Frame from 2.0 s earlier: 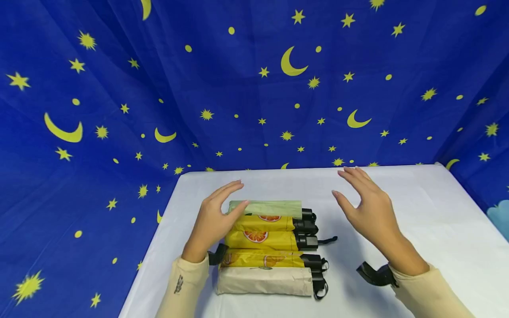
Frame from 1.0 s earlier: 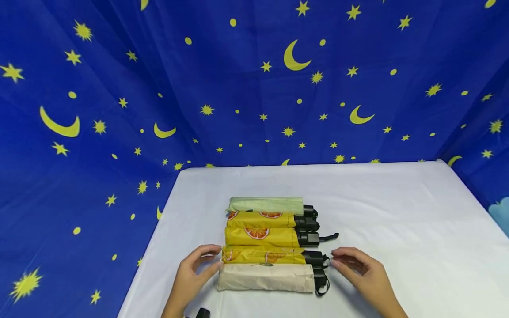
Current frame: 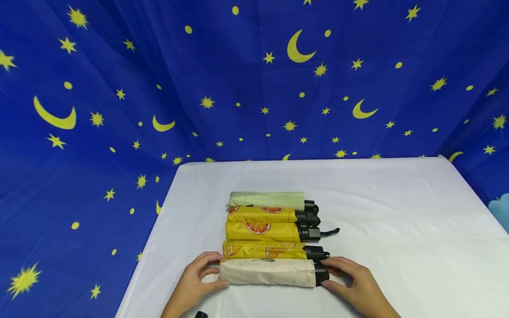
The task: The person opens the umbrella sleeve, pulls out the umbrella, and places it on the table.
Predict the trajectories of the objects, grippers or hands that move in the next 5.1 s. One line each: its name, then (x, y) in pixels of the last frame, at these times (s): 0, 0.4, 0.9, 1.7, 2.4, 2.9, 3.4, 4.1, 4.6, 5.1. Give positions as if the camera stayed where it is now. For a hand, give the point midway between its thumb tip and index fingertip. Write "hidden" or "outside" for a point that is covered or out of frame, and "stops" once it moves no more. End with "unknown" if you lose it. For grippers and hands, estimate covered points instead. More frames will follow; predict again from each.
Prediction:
beige umbrella sleeve: (267, 272) (267, 273) (270, 261) (281, 243) (280, 251) (277, 254) (276, 255) (266, 254) (253, 254) (249, 254)
black and pink folded umbrella: (321, 274) (322, 273) (330, 262) (347, 245) (346, 254) (346, 256) (345, 257) (343, 256) stops
left hand: (224, 269) (224, 270) (222, 259) (238, 239) (240, 247) (235, 251) (233, 253) (223, 252) (212, 251) (203, 252)
right hand: (319, 274) (320, 273) (330, 263) (337, 244) (336, 252) (337, 254) (338, 255) (343, 253) (350, 253) (358, 254)

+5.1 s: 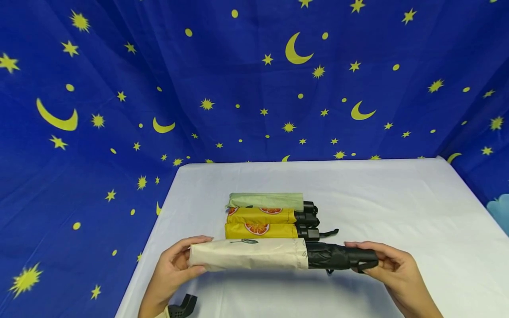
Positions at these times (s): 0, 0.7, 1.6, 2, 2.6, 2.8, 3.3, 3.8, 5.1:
beige umbrella sleeve: (248, 254) (244, 254) (231, 253) (227, 254) (233, 262) (236, 269) (242, 275) (244, 279) (251, 283)
black and pink folded umbrella: (339, 256) (340, 257) (342, 255) (354, 257) (374, 273) (378, 278) (377, 287) (371, 286) (365, 285)
left hand: (203, 252) (197, 251) (185, 255) (182, 256) (190, 263) (193, 268) (201, 271) (205, 273) (198, 255)
right hand: (357, 254) (367, 254) (393, 254) (413, 258) (434, 274) (437, 282) (431, 289) (418, 288) (437, 270)

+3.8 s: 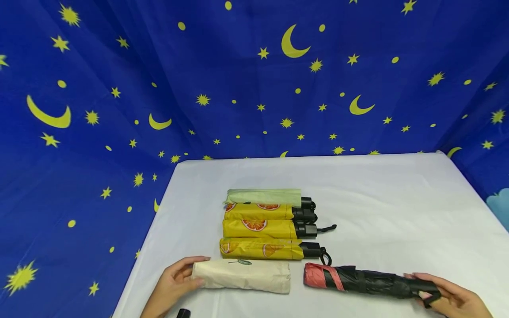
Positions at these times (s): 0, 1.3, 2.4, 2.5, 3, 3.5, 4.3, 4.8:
black and yellow folded umbrella: (311, 250) (311, 250) (311, 250) (311, 250) (311, 249) (311, 249) (312, 248) (321, 243)
left hand: (202, 269) (195, 252) (228, 241) (228, 242) (230, 248) (230, 249) (227, 248) (218, 241)
right hand: (415, 283) (434, 265) (319, 244) (317, 245) (309, 249) (309, 250) (309, 249) (319, 240)

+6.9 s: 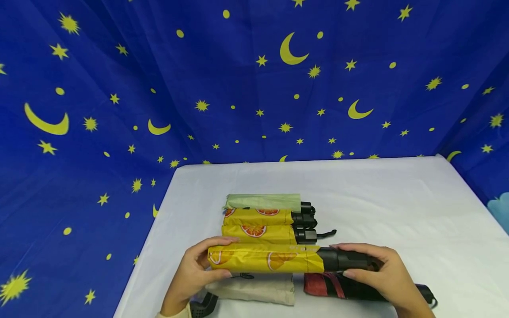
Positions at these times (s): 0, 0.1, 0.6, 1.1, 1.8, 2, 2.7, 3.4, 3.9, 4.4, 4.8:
yellow orange-print umbrella sleeve: (266, 259) (266, 258) (257, 256) (252, 257) (243, 257) (240, 257) (234, 258) (227, 255) (234, 258) (246, 260) (252, 261)
black and yellow folded umbrella: (344, 260) (346, 259) (343, 258) (340, 255) (342, 258) (342, 260) (348, 260) (361, 260) (360, 258) (357, 259) (355, 260)
left hand: (227, 257) (227, 256) (219, 255) (211, 254) (202, 255) (200, 256) (193, 256) (192, 253) (202, 251) (214, 254) (220, 257)
right hand: (341, 257) (342, 257) (349, 255) (357, 254) (370, 256) (373, 257) (388, 259) (406, 262) (401, 260) (395, 261) (390, 264)

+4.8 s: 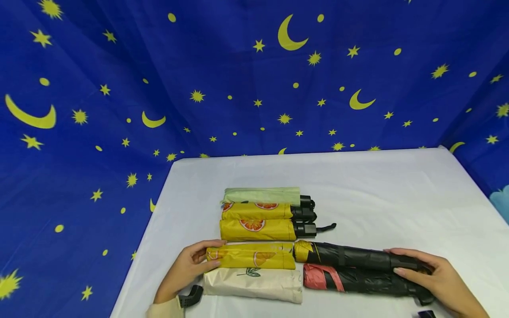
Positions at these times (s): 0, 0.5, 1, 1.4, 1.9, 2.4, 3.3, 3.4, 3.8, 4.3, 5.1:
yellow orange-print umbrella sleeve: (258, 230) (258, 230) (258, 230) (257, 229) (258, 229) (258, 229) (255, 228) (255, 227) (255, 223) (258, 228) (265, 238)
black folded umbrella with gray button: (305, 230) (305, 230) (305, 230) (304, 230) (305, 229) (305, 229) (305, 229) (304, 228) (310, 223) (320, 229) (330, 239)
left hand: (218, 252) (211, 247) (215, 226) (223, 226) (225, 227) (225, 228) (222, 227) (221, 226) (216, 222) (219, 225) (234, 235)
right hand: (391, 257) (391, 254) (344, 227) (306, 227) (306, 229) (306, 229) (305, 229) (305, 228) (314, 221) (322, 229) (324, 238)

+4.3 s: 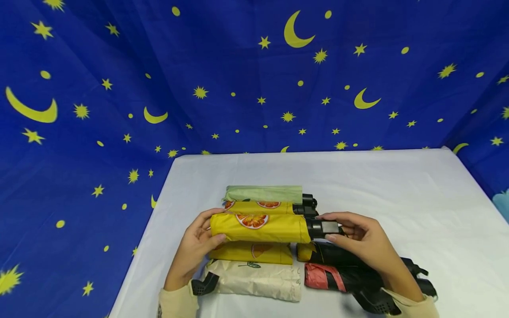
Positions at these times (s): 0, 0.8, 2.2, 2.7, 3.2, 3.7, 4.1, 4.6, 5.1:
yellow orange-print umbrella sleeve: (260, 227) (267, 237) (259, 234) (255, 234) (256, 236) (256, 236) stops
black folded umbrella with gray button: (323, 229) (333, 239) (334, 237) (335, 237) (337, 239) (339, 239) (341, 240) stops
left hand: (221, 223) (236, 233) (225, 232) (220, 232) (218, 234) (215, 235) stops
right hand: (325, 228) (327, 238) (340, 234) (347, 235) (351, 236) (355, 236) (360, 237) (365, 238) (368, 238)

